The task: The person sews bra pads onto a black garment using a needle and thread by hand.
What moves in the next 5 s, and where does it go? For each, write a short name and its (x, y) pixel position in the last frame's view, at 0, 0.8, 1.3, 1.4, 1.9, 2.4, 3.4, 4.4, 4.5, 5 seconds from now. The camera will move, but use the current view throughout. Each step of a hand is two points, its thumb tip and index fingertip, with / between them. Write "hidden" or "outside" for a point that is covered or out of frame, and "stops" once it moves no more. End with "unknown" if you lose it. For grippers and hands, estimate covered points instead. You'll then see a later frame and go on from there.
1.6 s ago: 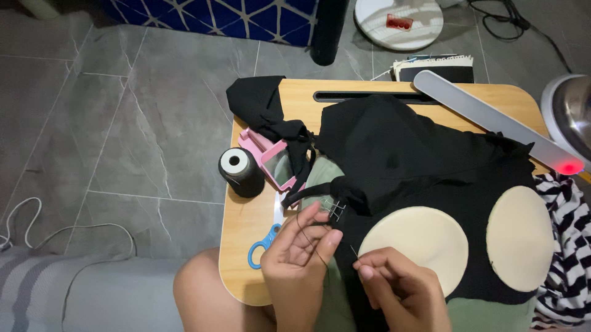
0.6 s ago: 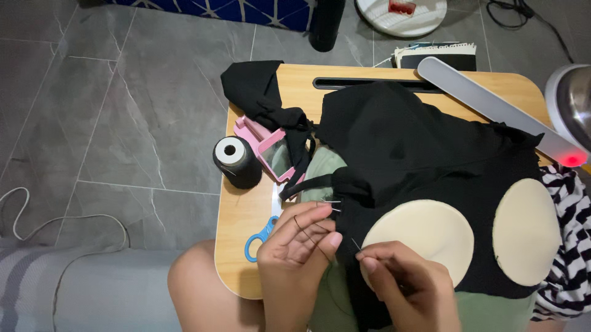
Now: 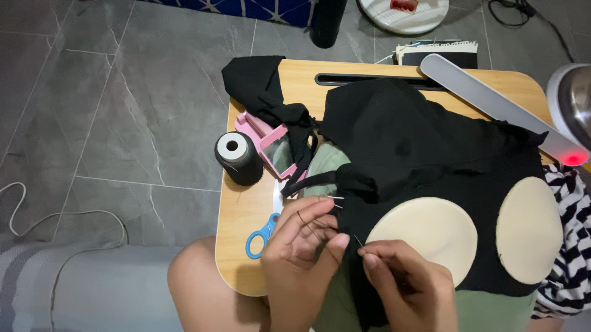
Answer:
sewing needle with black thread: (358, 242) (361, 244) (356, 242) (356, 242) (354, 241) (355, 241) (355, 244) (353, 242) (353, 241) (352, 229)
right hand: (372, 258)/(367, 258) (374, 263)/(367, 258) (368, 255)/(359, 257) (368, 260)/(359, 261) (364, 256)/(355, 258) (366, 258)/(358, 260) (360, 256)/(352, 257) (361, 257)/(352, 254) (363, 257)/(354, 254) (355, 249)/(353, 244)

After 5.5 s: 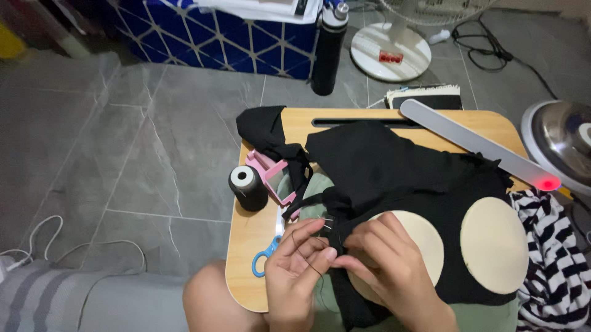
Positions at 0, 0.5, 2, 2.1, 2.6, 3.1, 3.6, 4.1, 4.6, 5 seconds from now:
sewing needle with black thread: (344, 242) (356, 210) outside outside (460, 105) (401, 186) (360, 241) (345, 244) stops
black garment: (399, 200) (411, 198) (425, 209) (427, 210) (447, 210) (409, 206) (399, 190) stops
left hand: (332, 253)/(322, 224) (333, 250)/(323, 219) (336, 254)/(330, 246) (337, 257)/(334, 246) (335, 253)/(325, 215) (332, 258)/(321, 217) (330, 245)/(329, 218) (332, 241)/(332, 214) (333, 245)/(331, 215) (331, 250)/(318, 198)
right hand: (336, 263)/(351, 244) (365, 213)/(364, 214) outside outside unknown

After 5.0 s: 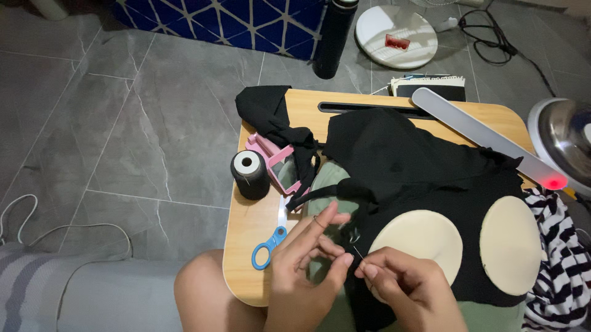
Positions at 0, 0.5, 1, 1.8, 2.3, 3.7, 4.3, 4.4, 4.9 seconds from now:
sewing needle with black thread: (358, 253) (372, 237) (347, 209) (377, 212) (352, 292) hidden hidden (373, 240) (362, 261)
black garment: (417, 193) (423, 195) (423, 195) (423, 195) (428, 199) (424, 197) (422, 196) (422, 194) (420, 192)
left hand: (347, 262)/(334, 203) (325, 254)/(315, 213) (310, 285)/(312, 265) (331, 231)/(323, 226) (345, 225)/(344, 219) (355, 242)/(333, 222) (348, 242)/(348, 219) (346, 243)/(346, 219) (337, 239)/(347, 213)
right hand: (371, 268)/(362, 279) (384, 251)/(375, 246) (356, 207)/(352, 200) (392, 218)/(383, 214) (372, 301)/(370, 282) (392, 239)/(380, 237) (386, 243)/(378, 239) (387, 240)/(379, 238) (369, 257)/(366, 245)

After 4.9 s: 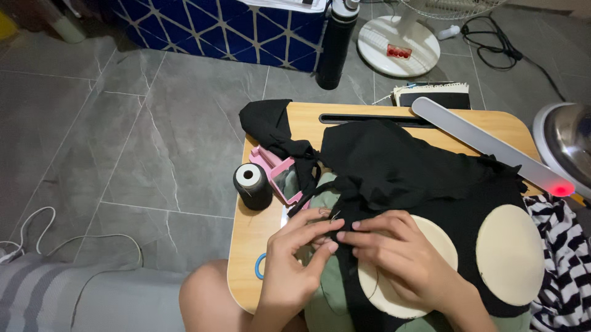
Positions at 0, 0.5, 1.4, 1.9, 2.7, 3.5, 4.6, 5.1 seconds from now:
sewing needle with black thread: (355, 267) (352, 262) (358, 262) (354, 258) (354, 256) (352, 255) (354, 261) (353, 253)
black garment: (414, 199) (413, 194) (411, 192) (408, 194) (406, 194) (410, 196) (416, 203) (423, 206)
left hand: (331, 246)/(340, 220) (331, 240)/(337, 220) (341, 251)/(348, 230) (340, 251)/(350, 230) (340, 250)/(350, 228) (342, 255)/(348, 224) (347, 262)/(348, 228) (346, 271)/(348, 236)
right hand: (361, 263)/(358, 251) (361, 258)/(358, 247) (371, 282)/(368, 272) (364, 276)/(360, 268) (365, 276)/(362, 268) (361, 271)/(356, 267) (350, 273)/(359, 264) (347, 280)/(373, 244)

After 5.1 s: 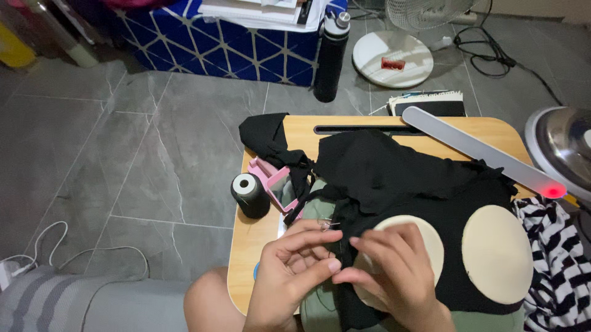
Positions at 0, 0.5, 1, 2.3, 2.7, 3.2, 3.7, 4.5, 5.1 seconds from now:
sewing needle with black thread: (341, 251) (337, 236) (337, 233) (335, 233) (345, 221) (341, 202) (426, 76) outside outside
black garment: (404, 205) (406, 205) (404, 205) (411, 203) (414, 204) (419, 209) (413, 208) (421, 213) (416, 213)
left hand: (335, 268)/(336, 236) (335, 254)/(333, 225) (333, 254)/(333, 224) (328, 247)/(333, 236) (331, 244)/(334, 222) (344, 245)/(336, 213) (342, 261)/(334, 226) (345, 288)/(333, 226) (339, 260)/(329, 229)
right hand: (335, 276)/(358, 241) (338, 244)/(343, 234) (341, 241)/(348, 240) (341, 262)/(346, 235) (350, 223)/(354, 223) (352, 198)/(346, 203) (438, 67)/(427, 70) outside outside

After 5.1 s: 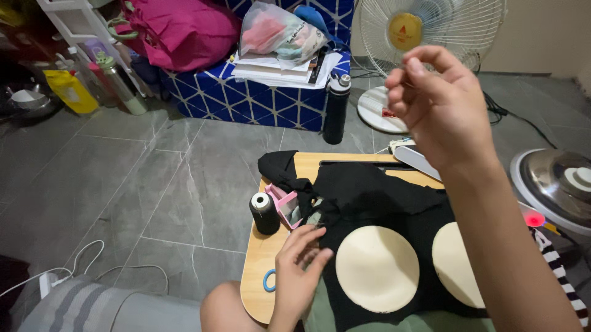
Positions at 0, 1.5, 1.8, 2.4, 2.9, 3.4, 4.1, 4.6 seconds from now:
sewing needle with black thread: (406, 63) (466, 250) (469, 240) (356, 260) (332, 244) (332, 246) (333, 249) (333, 251)
black garment: (388, 219) (394, 221) (384, 216) (376, 209) (369, 201) stops
left hand: (330, 255)/(323, 230) (332, 252)/(326, 226) (329, 253)/(320, 216) (320, 239)/(318, 216) (318, 239)/(318, 219) (320, 239)/(320, 220) (323, 247)/(318, 221) (320, 241)/(317, 223)
right hand: (416, 60)/(410, 59) (485, 255)/(473, 259) (484, 247)/(473, 252) (363, 266)/(355, 251) (339, 255)/(336, 256) (339, 256)/(336, 258) (335, 258)/(333, 258) (337, 263)/(334, 261)

